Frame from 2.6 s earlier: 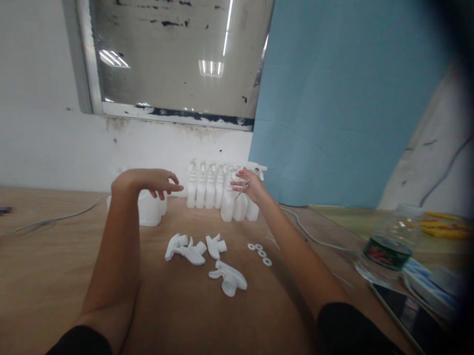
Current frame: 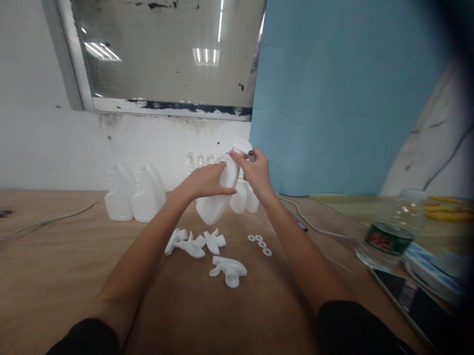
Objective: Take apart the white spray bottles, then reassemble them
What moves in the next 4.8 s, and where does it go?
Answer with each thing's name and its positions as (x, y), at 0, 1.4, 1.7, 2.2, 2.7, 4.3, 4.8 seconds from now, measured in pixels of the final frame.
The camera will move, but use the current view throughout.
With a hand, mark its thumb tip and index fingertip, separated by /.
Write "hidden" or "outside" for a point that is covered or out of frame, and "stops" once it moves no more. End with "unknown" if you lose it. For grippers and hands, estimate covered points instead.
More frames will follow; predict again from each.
white plastic bottle: (218, 198) (209, 195) (209, 193) (207, 197) (209, 198) hidden (109, 207)
white trigger spray head: (241, 146) (233, 148) (234, 153) (237, 153) (242, 139) (292, 131) (292, 127)
thin metal screwdriver: (250, 158) (243, 161) (249, 163) (245, 167) (255, 168) (311, 159) (311, 158)
left hand: (237, 192)/(225, 174) (223, 194)/(221, 177) (218, 195)/(225, 173) (217, 194)/(223, 177) (216, 189)/(232, 170) unknown
right hand: (231, 151)/(244, 159) (226, 158)/(236, 160) (228, 165)/(235, 161) (223, 166)/(231, 156) (240, 159)/(238, 155) (297, 136)/(300, 142) (301, 137)/(306, 143)

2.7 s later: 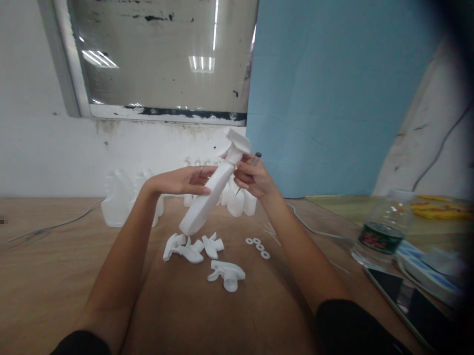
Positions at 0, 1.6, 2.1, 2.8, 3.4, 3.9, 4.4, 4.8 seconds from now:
white plastic bottle: (206, 202) hidden (106, 213) stops
white trigger spray head: (237, 144) (284, 136) (284, 132) (251, 163) (255, 208) (242, 230) (238, 250) (237, 257)
thin metal screwdriver: (250, 173) (303, 163) (303, 162) (287, 185) (302, 234) (291, 249) (290, 266) (294, 251)
clear plastic dip tube: hidden (285, 199) (287, 197) (281, 219) (312, 277) (316, 294) (329, 312) (321, 282)
right hand: (235, 164)/(233, 160) (289, 141)/(292, 147) (292, 142)/(298, 148) (258, 162)/(272, 169) (265, 207)/(281, 217) (255, 227)/(267, 236) (249, 247)/(252, 256) (255, 230)/(259, 243)

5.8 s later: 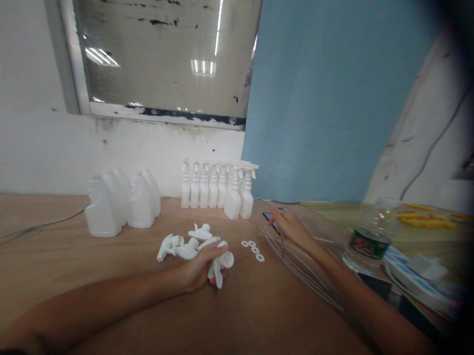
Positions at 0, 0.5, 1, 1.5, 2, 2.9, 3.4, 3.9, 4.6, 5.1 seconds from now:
white trigger spray head: (221, 263) (218, 265) (217, 264) (218, 259) (218, 258) (218, 264) (216, 261) (215, 256) (223, 256) (230, 277)
thin metal screwdriver: (282, 235) (274, 214) (263, 231) (259, 234) (263, 243) (257, 257) (257, 268) (253, 280) (275, 238) (265, 235)
left hand: (227, 245)/(225, 254) (227, 246)/(225, 254) (226, 243)/(225, 253) (223, 240)/(226, 258) (221, 239)/(224, 254) (225, 242)/(222, 261) (223, 241)/(220, 264) (222, 238)/(222, 256) (235, 264)/(226, 245) (238, 288)/(239, 261)
right hand: (270, 205)/(272, 224) (262, 207)/(257, 208) (245, 228)/(246, 235) (242, 234)/(250, 251) (257, 227)/(252, 243) (247, 245)/(248, 260) (248, 261)/(233, 254) (237, 265)/(221, 262) (254, 231)/(255, 249) (247, 229)/(253, 252)

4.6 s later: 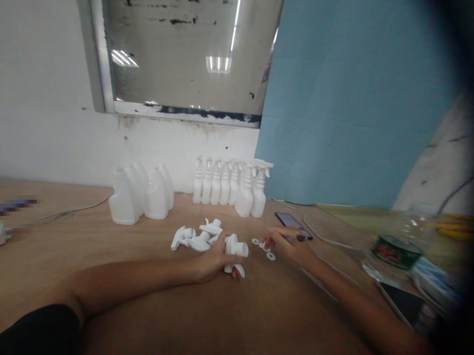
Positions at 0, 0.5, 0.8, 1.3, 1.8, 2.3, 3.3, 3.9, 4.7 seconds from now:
white plastic bottle: (244, 199) (244, 199) (244, 199) (244, 199) (244, 199) (244, 199) (233, 214) (230, 217) (220, 211)
white trigger spray head: (235, 249) (241, 270) (243, 274) (242, 267) (233, 254) stops
white trigger spray head: (249, 168) (249, 168) (249, 168) (249, 168) (249, 168) (249, 168) (240, 158) (256, 163) (251, 163)
thin metal screwdriver: (289, 238) (278, 234) (285, 230) (278, 234) (274, 211) (265, 187) (269, 184) (275, 171) (265, 173)
left hand: (246, 259)/(237, 240) (249, 282)/(250, 257) (248, 288)/(255, 262) (241, 275)/(259, 274) (227, 255)/(236, 236) (213, 265)/(213, 225) (245, 183)/(234, 174) (244, 193)/(251, 185) (244, 196)/(242, 184)
right hand: (266, 229)/(266, 247) (259, 227)/(264, 250) (264, 221)/(268, 245) (259, 225)/(262, 247) (262, 204)/(255, 209) (266, 169)/(260, 173) (271, 153)/(248, 153) (249, 172)/(249, 170) (244, 175)/(246, 168)

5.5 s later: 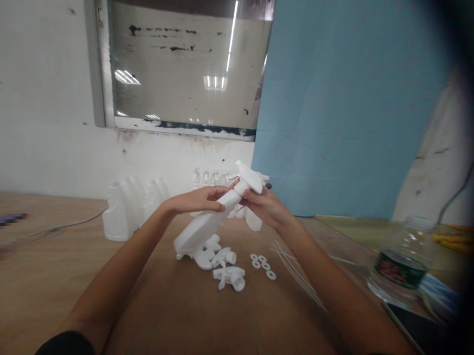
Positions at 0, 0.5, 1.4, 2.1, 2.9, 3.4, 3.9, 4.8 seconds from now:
white plastic bottle: (204, 226) (157, 232) (145, 220) hidden (143, 216) stops
white trigger spray head: (248, 178) (312, 148) (325, 148) (314, 153) (303, 156) (293, 169) (240, 262) (197, 281)
thin metal screwdriver: (264, 187) (301, 179) (317, 180) (320, 184) (317, 190) (316, 199) (273, 282) (297, 262)
clear plastic dip tube: hidden (267, 170) (280, 178) (286, 207) (304, 213) (304, 230) (306, 247) (313, 295)
left hand: (225, 209)/(240, 198) (174, 209)/(179, 187) (160, 200)/(142, 175) unknown
right hand: (242, 191)/(237, 185) (300, 158)/(295, 157) (315, 151)/(309, 154) (313, 157)/(302, 159) (306, 159)/(307, 169) (296, 171)/(306, 187) (251, 275)/(238, 269) unknown

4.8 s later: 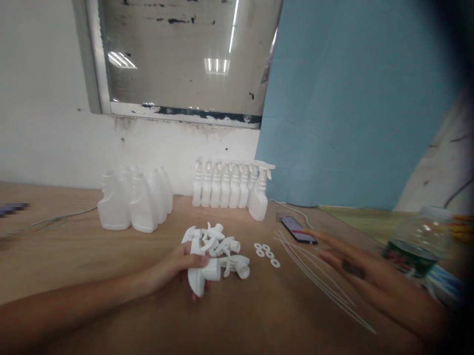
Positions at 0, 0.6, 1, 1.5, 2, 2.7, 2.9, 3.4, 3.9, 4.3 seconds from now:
white trigger spray head: (202, 271) (222, 275) (217, 273) (216, 271) (217, 271) (217, 269) (218, 269) (219, 265) (217, 277) (215, 275)
thin metal screwdriver: (303, 253) (310, 245) (304, 221) hidden hidden (314, 216) (312, 219) (267, 273) (264, 309) (266, 294)
left hand: (214, 263)/(215, 263) (218, 271)/(227, 264) (216, 265)/(226, 261) (216, 261)/(224, 260) (216, 261)/(224, 260) (216, 258)/(224, 257) (218, 255)/(224, 256) (220, 252)/(225, 264) (225, 263)/(225, 266) (222, 263)/(221, 270)

